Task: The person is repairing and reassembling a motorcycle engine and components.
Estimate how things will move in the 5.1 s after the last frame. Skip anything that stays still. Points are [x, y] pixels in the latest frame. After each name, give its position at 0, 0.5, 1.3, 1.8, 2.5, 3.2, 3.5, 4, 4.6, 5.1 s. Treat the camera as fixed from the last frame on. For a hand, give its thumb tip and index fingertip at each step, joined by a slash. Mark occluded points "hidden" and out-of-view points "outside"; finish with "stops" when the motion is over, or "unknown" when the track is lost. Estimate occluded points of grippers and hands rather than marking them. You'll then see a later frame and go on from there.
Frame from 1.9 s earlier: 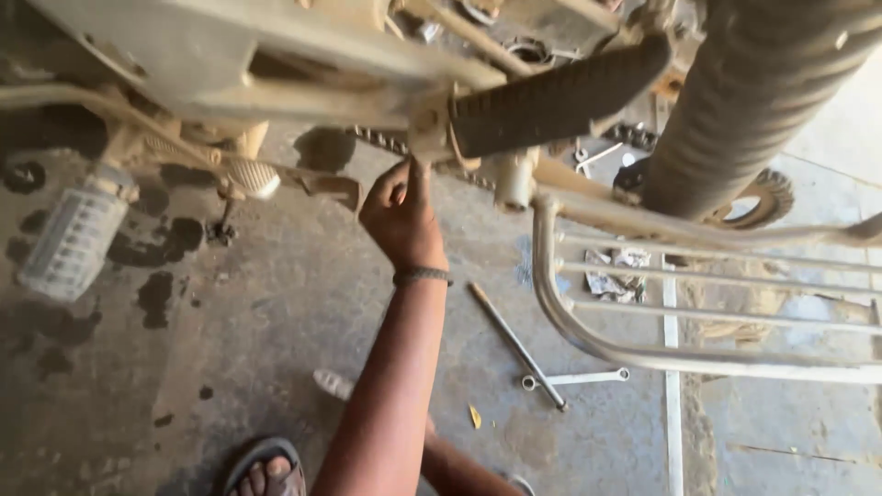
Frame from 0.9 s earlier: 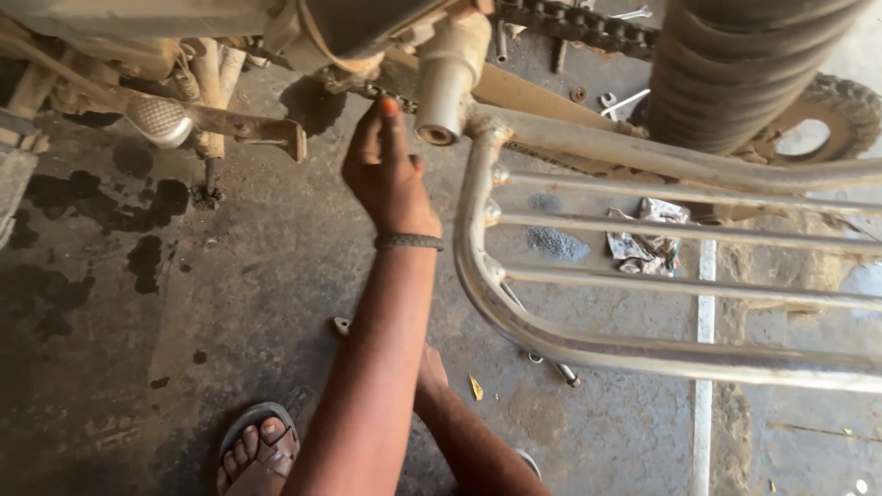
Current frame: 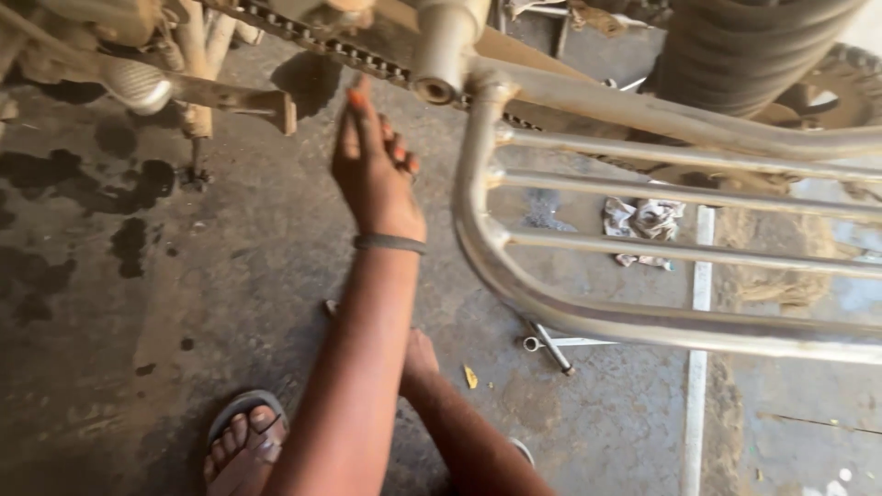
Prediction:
red-handled pliers: [332, 307] [349, 314] [353, 317] [356, 320] [345, 308] [395, 293] [416, 287] [444, 253] [463, 215] [475, 200]
motorcycle drive chain: [367, 62] [411, 76] [397, 66] [419, 86] [409, 76] [410, 71] [406, 68] [408, 63] [423, 81] [430, 84]
rear sprocket and hub: [820, 103] [851, 136] [844, 143] [820, 161] [818, 153] [851, 159] [878, 153] stops
left hand: [369, 95]/[380, 78] [441, 95]/[457, 104] [388, 80]/[400, 80] [513, 144]/[523, 120] [437, 103]/[446, 93] [403, 77]/[426, 93] [437, 72]/[438, 77] [466, 87]/[471, 92] [478, 106]/[477, 108] [480, 108]/[478, 112]
right hand: [364, 360]/[374, 341] [367, 368]/[376, 352] [375, 360]/[381, 351] [361, 359]/[375, 345] [363, 360]/[375, 349] [378, 357]/[385, 354] [410, 290]/[407, 282] [490, 261]/[466, 205] [489, 254]/[455, 211] [479, 232]/[457, 199]

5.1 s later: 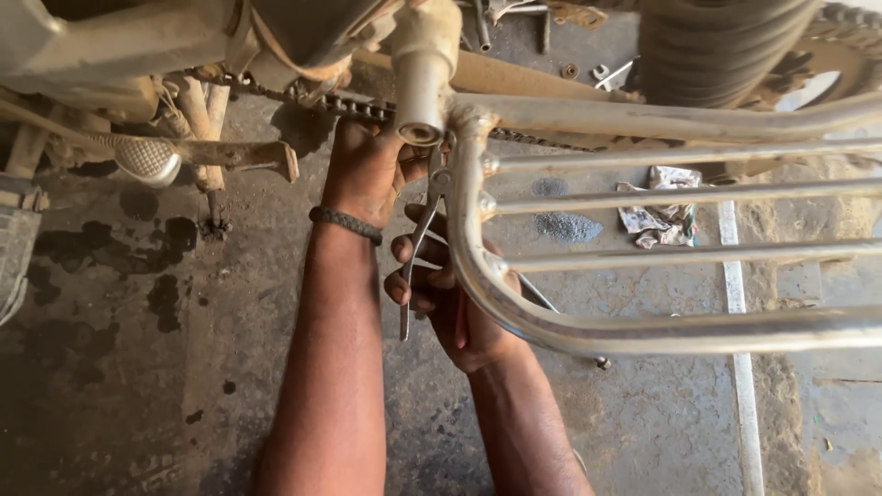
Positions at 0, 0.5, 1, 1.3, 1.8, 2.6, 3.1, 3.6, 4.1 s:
red-handled pliers: [433, 209] [445, 246] [428, 229] [433, 218] [433, 215] [470, 239] [472, 232] [417, 279] [436, 235]
motorcycle drive chain: [372, 110] [375, 114] [368, 110] [372, 118] [375, 120] [366, 116] [359, 109] [349, 107] [336, 109]
left hand: [423, 121]/[426, 124] [427, 118]/[430, 118] [417, 115]/[426, 119] [419, 119]/[427, 121] [424, 123]/[428, 124] [427, 119]/[435, 113] [421, 119]/[427, 110] [415, 122]/[418, 105] [421, 129]/[421, 117]
right hand: [442, 239]/[417, 212] [435, 275]/[421, 233] [435, 300]/[428, 268] [451, 301]/[424, 247] [441, 292]/[421, 243] [448, 271]/[440, 242] [451, 261]/[450, 242] [424, 286]/[411, 267] [422, 268]/[414, 274]

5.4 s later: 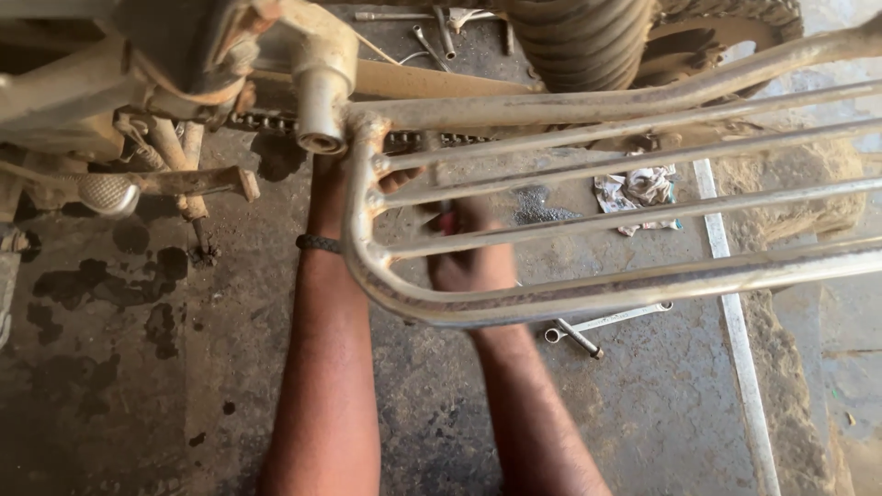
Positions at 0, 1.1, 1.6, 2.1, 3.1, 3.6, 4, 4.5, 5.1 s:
red-handled pliers: [442, 200] [454, 173] [462, 175] [456, 238] [396, 313] [391, 306] [394, 304] [424, 292] [443, 247]
motorcycle drive chain: [400, 139] [296, 121] [293, 119] [435, 142] [412, 148] [385, 140] [378, 26] [378, 26] [392, 68]
left hand: [376, 123]/[377, 113] [374, 113]/[385, 114] [367, 112]/[376, 105] [404, 147]/[409, 139] [415, 142]/[425, 150] [419, 141]/[418, 151] [418, 176]/[418, 175] [375, 212]/[379, 210] [369, 177]/[340, 142]
right hand: [438, 218]/[431, 203] [472, 208]/[472, 199] [475, 201]/[462, 194] [449, 266]/[444, 252] [396, 357]/[401, 359] [390, 350]/[397, 347] [396, 352]/[404, 354] [412, 331]/[412, 331] [412, 255]/[416, 252]

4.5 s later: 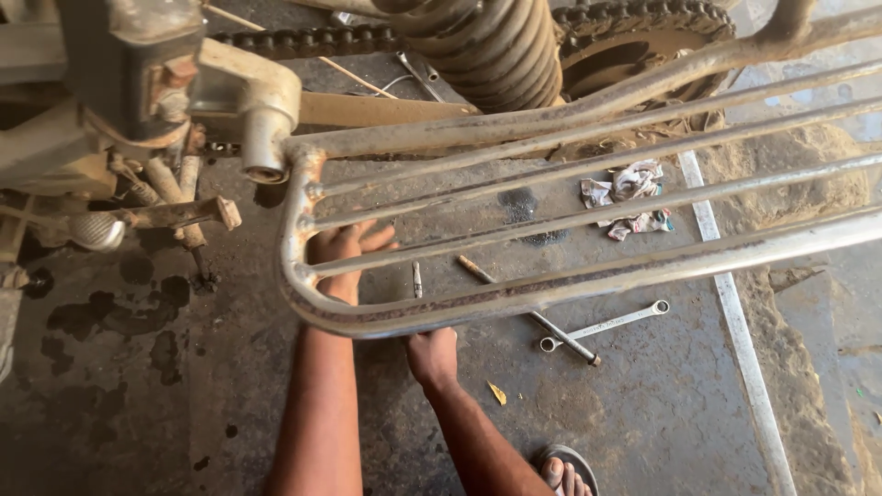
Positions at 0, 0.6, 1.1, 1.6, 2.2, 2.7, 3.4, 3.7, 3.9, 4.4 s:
red-handled pliers: [418, 289] [422, 242] [416, 249] [398, 257] [393, 201] [361, 271] [377, 274] [365, 240] [375, 221] [364, 220]
motorcycle drive chain: [324, 41] [350, 73] [340, 70] [325, 69] [342, 25] [335, 59] [205, 63] [201, 49] [204, 37] [211, 32]
left hand: [358, 214]/[363, 212] [339, 180]/[306, 149] [342, 193]/[334, 180] [345, 182]/[324, 168] [351, 167]/[315, 147] [330, 180]/[326, 156] [311, 143]/[308, 98] [313, 157]/[319, 137] [318, 157]/[317, 163] [325, 149]/[321, 152]
right hand: [409, 328]/[409, 328] [392, 252]/[396, 249] [397, 236]/[403, 224] [383, 241]/[383, 234] [380, 220]/[381, 210] [343, 297]/[344, 275] [375, 303]/[375, 264] [366, 251]/[370, 227] [374, 254]/[382, 212] [363, 259]/[367, 216]

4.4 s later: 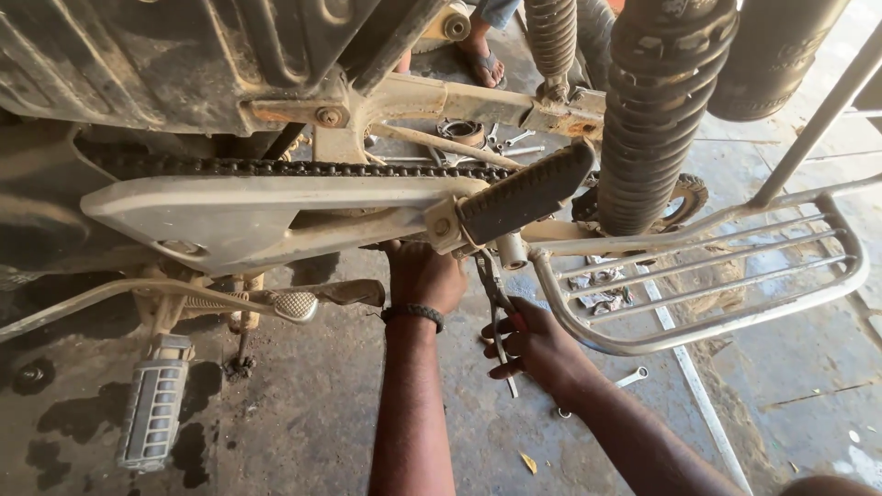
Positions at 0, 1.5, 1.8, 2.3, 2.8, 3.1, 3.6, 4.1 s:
red-handled pliers: [498, 307] [493, 311] [482, 387] [498, 317] [498, 319] [488, 317] [493, 326] [469, 388]
motorcycle drive chain: [372, 169] [381, 176] [400, 173] [389, 173] [393, 172] [388, 175] [394, 179] [396, 168]
left hand: [456, 256]/[449, 257] [451, 259]/[456, 251] [453, 262]/[452, 260] [452, 261]/[450, 258] [455, 262]/[457, 270] [458, 265]/[455, 264] [454, 269]/[458, 262] [464, 262]/[467, 241]
right hand: [506, 336]/[493, 305] [496, 354]/[499, 325] [480, 400]/[474, 395] [501, 356]/[500, 312] [489, 354]/[485, 315] [473, 350]/[476, 328] [485, 357]/[497, 341] [453, 414]/[450, 398]

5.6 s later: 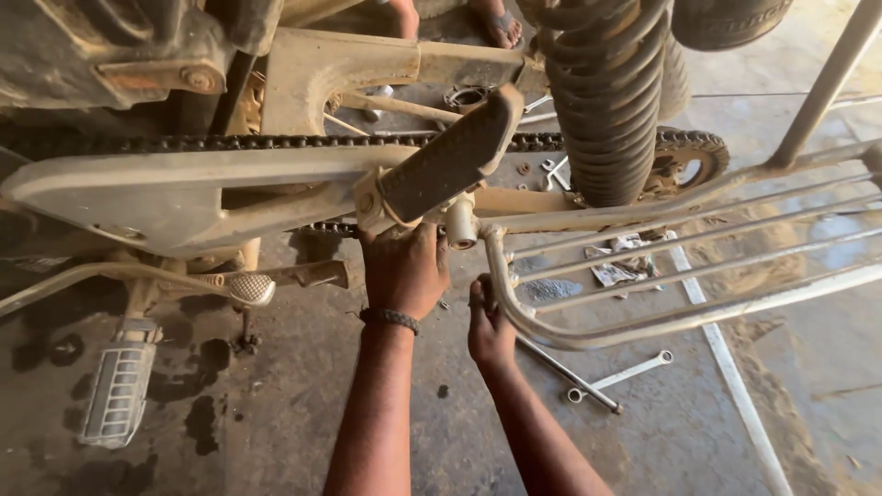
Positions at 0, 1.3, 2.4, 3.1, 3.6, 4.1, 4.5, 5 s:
red-handled pliers: [487, 296] [664, 261] [688, 322] stops
motorcycle drive chain: [365, 141] [358, 154] [573, 247] [510, 288] [524, 305] [502, 316] [475, 337] [479, 333]
rear sprocket and hub: [675, 165] [675, 165] [689, 162] [720, 166] [770, 174] stops
left hand: [445, 238]/[440, 211] [376, 243]/[385, 225] [468, 294]/[462, 283] [495, 281]/[490, 275] [444, 292]/[444, 295] [439, 301]/[439, 300] [446, 311]/[441, 313] [446, 319]/[442, 321]
right hand: [467, 278]/[467, 281] [486, 274]/[489, 264] [586, 225]/[643, 213] [445, 337]/[454, 317] [458, 319]/[457, 316] [586, 269]/[634, 267] [509, 276]/[520, 259] [504, 308]/[503, 291]

